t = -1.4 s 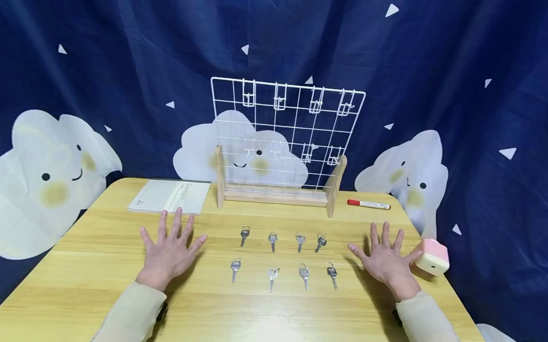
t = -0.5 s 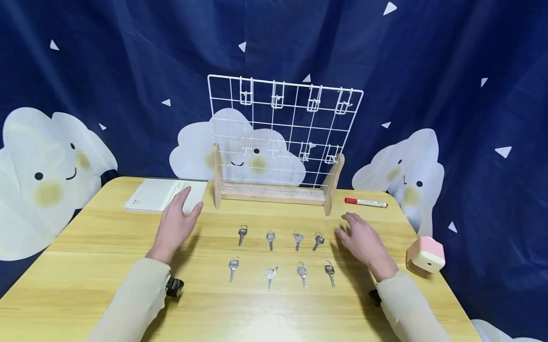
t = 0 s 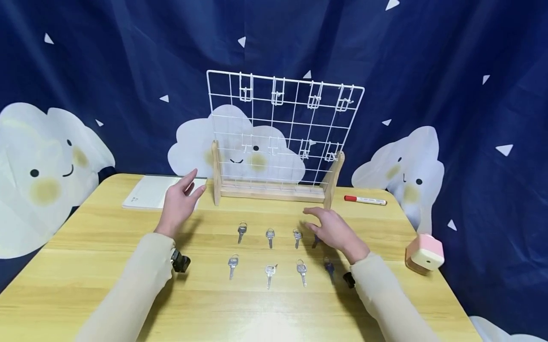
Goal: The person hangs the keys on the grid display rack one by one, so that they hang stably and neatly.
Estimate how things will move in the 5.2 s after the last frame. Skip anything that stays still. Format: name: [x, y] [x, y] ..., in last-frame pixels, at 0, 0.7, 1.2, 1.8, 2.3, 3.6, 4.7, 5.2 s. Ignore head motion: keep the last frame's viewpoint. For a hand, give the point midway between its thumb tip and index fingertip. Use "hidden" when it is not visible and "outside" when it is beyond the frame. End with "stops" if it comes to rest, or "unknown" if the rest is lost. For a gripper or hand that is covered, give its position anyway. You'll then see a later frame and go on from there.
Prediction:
silver key with ring: [241, 231] [241, 231] [241, 231] [241, 230] [244, 233] [244, 199] [246, 137] [244, 107]
left hand: [198, 178] [207, 159] [213, 149] stops
right hand: [304, 218] [260, 218] [242, 222] [240, 224] [244, 226] [241, 195] [243, 125] [242, 95]

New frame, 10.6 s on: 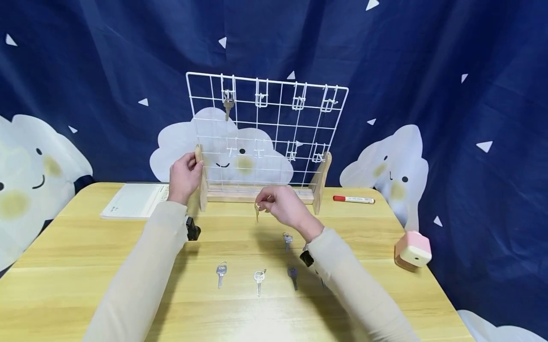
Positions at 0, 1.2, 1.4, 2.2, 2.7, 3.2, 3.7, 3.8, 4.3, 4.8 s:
silver key with ring: [257, 211] [263, 166] [259, 158] [263, 120] [264, 111] [263, 109] stops
right hand: [256, 205] [263, 153] [261, 145] [265, 108] [266, 95] [265, 96] [269, 140] [271, 152] [282, 196] [285, 224]

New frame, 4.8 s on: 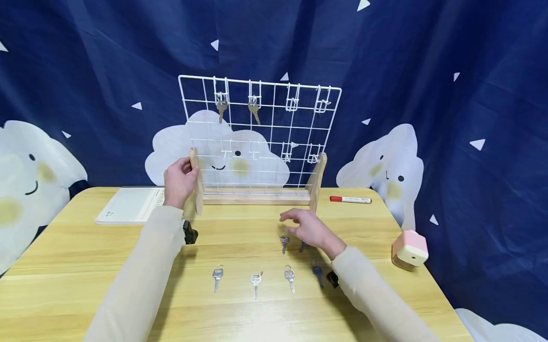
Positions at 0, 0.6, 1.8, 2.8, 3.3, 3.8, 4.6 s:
silver key with ring: [284, 242] [284, 242] [280, 222] [277, 170] [285, 159] [293, 138] [298, 113]
right hand: [281, 226] [280, 236] [279, 213] [279, 163] [286, 149] [296, 125] [301, 98]

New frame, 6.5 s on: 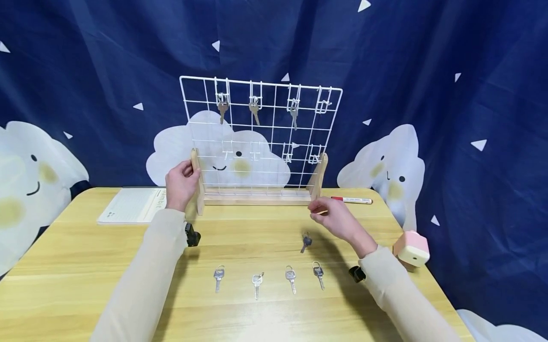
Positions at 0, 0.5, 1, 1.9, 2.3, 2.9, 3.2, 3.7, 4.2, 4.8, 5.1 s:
silver key with ring: [307, 242] [307, 242] [306, 242] [307, 241] [306, 237] [311, 215] [312, 206] [320, 186] [323, 162] [327, 133] [330, 123]
right hand: [309, 213] [308, 228] [305, 234] [308, 234] [309, 228] [312, 211] [315, 199] [322, 178] [325, 154] [332, 121] [336, 110]

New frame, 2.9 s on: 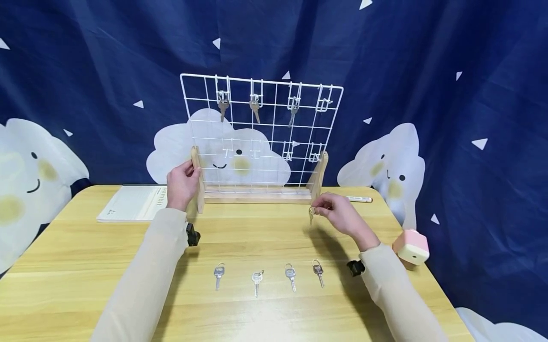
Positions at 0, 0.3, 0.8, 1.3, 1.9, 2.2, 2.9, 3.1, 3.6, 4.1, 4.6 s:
silver key with ring: [312, 214] [313, 204] [320, 184] [323, 160] [328, 132] [331, 122] [331, 115] [330, 115] [322, 112] stops
right hand: [313, 210] [316, 198] [322, 176] [326, 152] [333, 119] [336, 108] [336, 101] [336, 102] [333, 122] [290, 188] [260, 234]

